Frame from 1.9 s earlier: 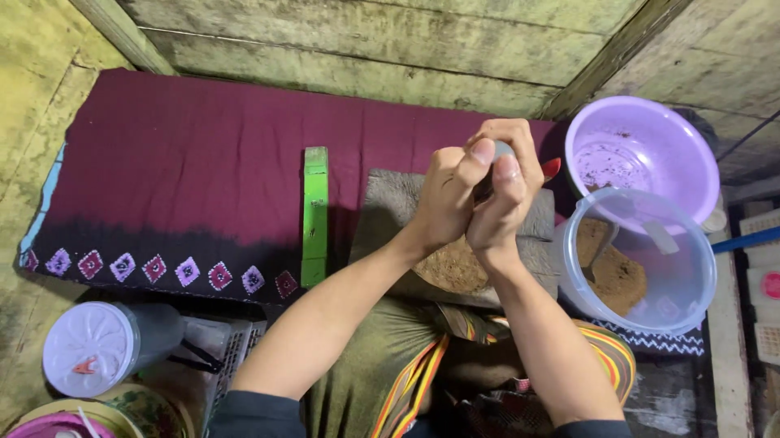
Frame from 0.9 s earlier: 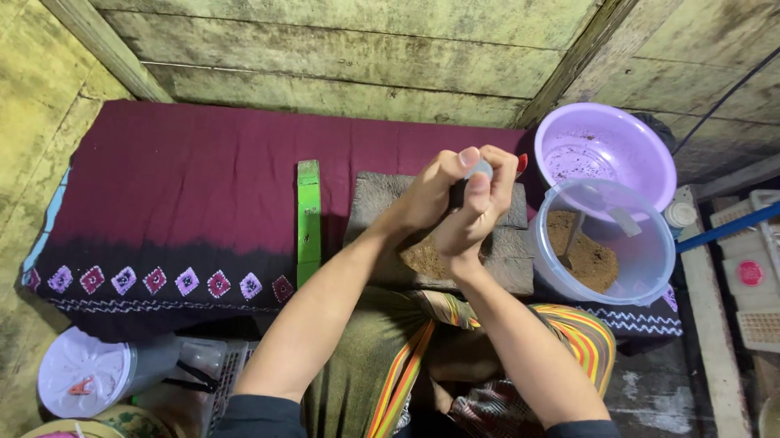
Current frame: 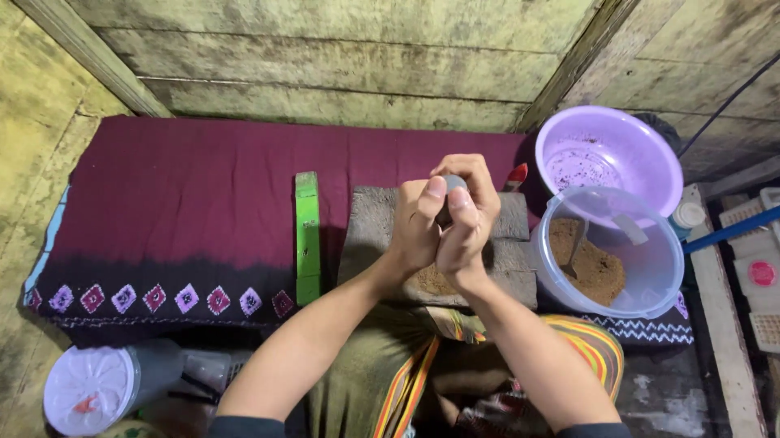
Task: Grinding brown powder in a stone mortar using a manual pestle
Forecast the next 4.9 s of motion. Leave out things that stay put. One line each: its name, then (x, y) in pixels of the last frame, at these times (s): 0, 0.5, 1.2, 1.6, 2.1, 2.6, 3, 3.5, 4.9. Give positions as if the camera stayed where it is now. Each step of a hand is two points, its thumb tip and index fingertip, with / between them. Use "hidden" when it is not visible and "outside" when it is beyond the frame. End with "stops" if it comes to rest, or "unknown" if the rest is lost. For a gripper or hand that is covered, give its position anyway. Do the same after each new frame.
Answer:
gray pestle: (451, 190) (461, 203) (455, 200) (447, 181) (435, 181) (428, 175) (450, 193) (480, 204) (459, 201)
left hand: (442, 175)/(447, 208) (459, 189)/(451, 226) (454, 183)/(459, 229) (465, 175)/(462, 220) (436, 180)/(447, 209) (424, 160)/(438, 194) (470, 187)/(476, 224) (481, 213)/(484, 245) (460, 200)/(482, 209)
right hand: (463, 164)/(455, 167) (440, 213)/(432, 204) (457, 199)/(436, 188) (463, 186)/(439, 166) (453, 188)/(420, 175) (440, 188)/(426, 171) (466, 203)/(437, 184) (510, 219)/(471, 187) (481, 214)/(452, 188)

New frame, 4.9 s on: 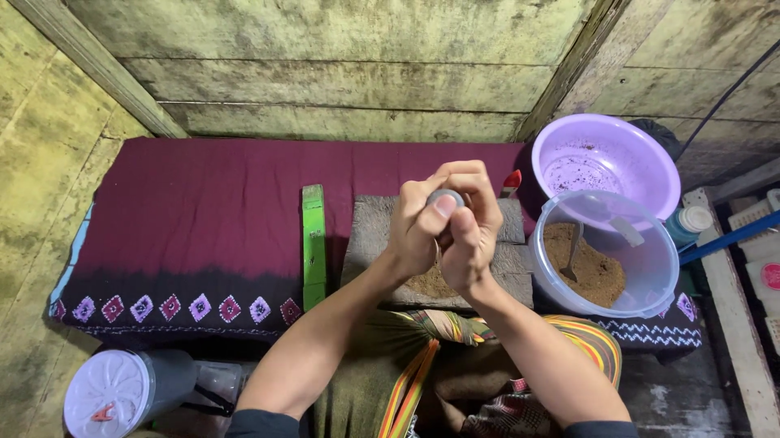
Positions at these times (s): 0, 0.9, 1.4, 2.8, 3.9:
left hand: (445, 201)/(470, 210) (461, 190)/(480, 202) (466, 178)/(485, 189) (458, 189)/(484, 198) (482, 193)/(500, 207)
right hand: (463, 213)/(439, 190) (459, 196)/(425, 182) (464, 187)/(433, 175) (474, 205)/(445, 195) (481, 197)/(459, 188)

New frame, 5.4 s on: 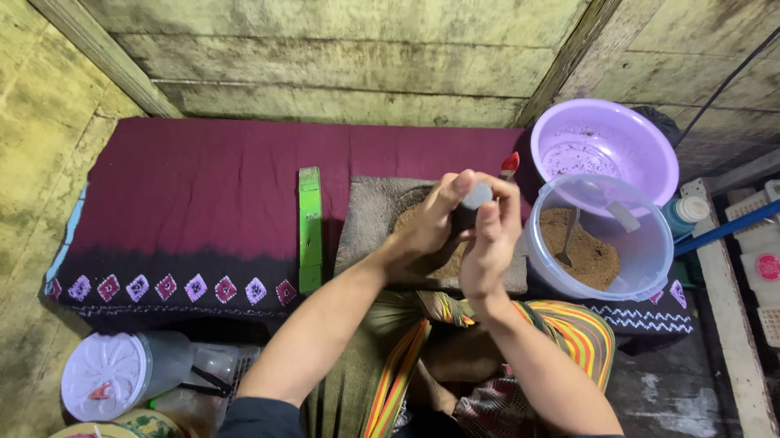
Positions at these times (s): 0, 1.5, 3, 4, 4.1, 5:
gray pestle: (473, 201) (452, 175) (466, 177) (452, 185) (456, 183) (478, 171)
left hand: (476, 181)/(501, 210) (454, 151)/(464, 191) (467, 159)/(475, 198) (461, 169)/(481, 189) (465, 173)/(484, 194) (467, 155)/(485, 177)
right hand: (506, 218)/(474, 200) (455, 193)/(445, 166) (459, 192)/(448, 167) (452, 201)/(441, 175) (460, 199)/(446, 171) (484, 173)/(468, 169)

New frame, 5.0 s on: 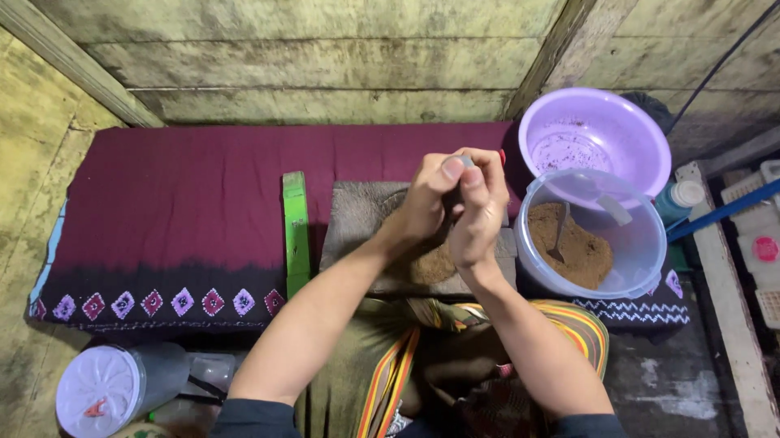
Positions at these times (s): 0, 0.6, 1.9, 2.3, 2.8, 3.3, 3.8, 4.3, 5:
gray pestle: (462, 169) (469, 187) (484, 169) (484, 178) (479, 180) (473, 178) (478, 193) (486, 180) (471, 181)
left hand: (450, 153)/(470, 174) (474, 178)/(493, 199) (490, 163)/(507, 187) (490, 164)/(508, 188) (504, 178)/(520, 202) (484, 179)/(500, 202) (492, 185)/(505, 209) (500, 175)/(514, 201) (471, 162)/(475, 207)
right hand: (466, 172)/(451, 167) (478, 180)/(447, 182) (495, 166)/(468, 162) (498, 177)/(469, 168) (514, 179)/(482, 162) (489, 180)/(460, 178) (503, 197)/(469, 185) (509, 194)/(469, 168) (471, 197)/(438, 173)

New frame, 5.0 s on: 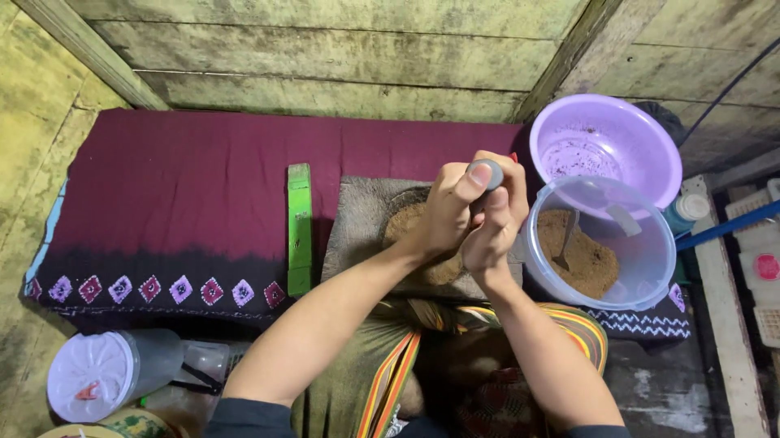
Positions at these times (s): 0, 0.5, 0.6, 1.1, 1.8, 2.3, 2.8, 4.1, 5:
gray pestle: (486, 176) (492, 179) (483, 180) (518, 209) (492, 177) (481, 191) (477, 164) (488, 176) (454, 201)
left hand: (488, 156)/(488, 203) (507, 175)/(502, 193) (500, 169)/(500, 190) (485, 183)/(505, 214) (492, 160)/(501, 203) (484, 165)/(500, 200) (471, 160)/(509, 176) (485, 168)/(499, 206) (500, 194)/(481, 221)
right hand: (487, 194)/(452, 166) (503, 196)/(470, 171) (497, 195)/(469, 169) (534, 233)/(506, 175) (484, 183)/(480, 163) (498, 207)/(476, 169) (487, 192)/(472, 165) (486, 209)/(480, 177) (489, 241)/(493, 206)

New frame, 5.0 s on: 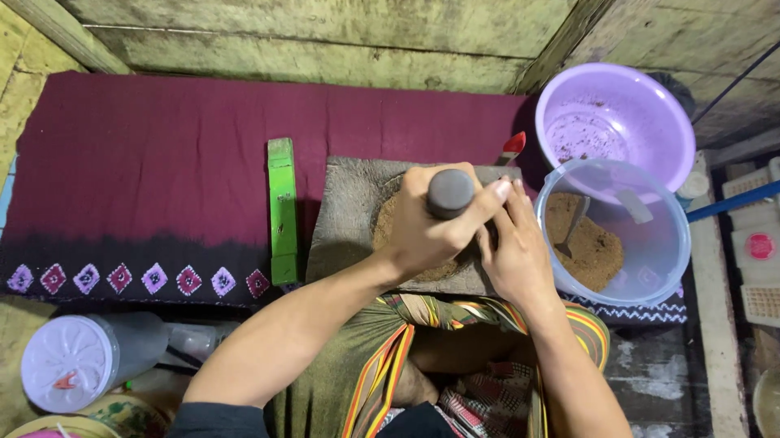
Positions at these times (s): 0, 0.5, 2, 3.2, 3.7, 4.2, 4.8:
gray pestle: (448, 197) (436, 202) (389, 197) (380, 215) (392, 216) (394, 200) (400, 190)
left hand: (503, 191)/(480, 221) (487, 191)/(467, 222) (453, 184)/(431, 219) (437, 188)/(423, 215) (442, 189)/(424, 222) (442, 176)/(429, 211) (447, 172)/(437, 198)
right hand: (485, 229)/(491, 192) (479, 228)/(488, 199) (471, 228)/(481, 209) (471, 233)/(479, 212) stops

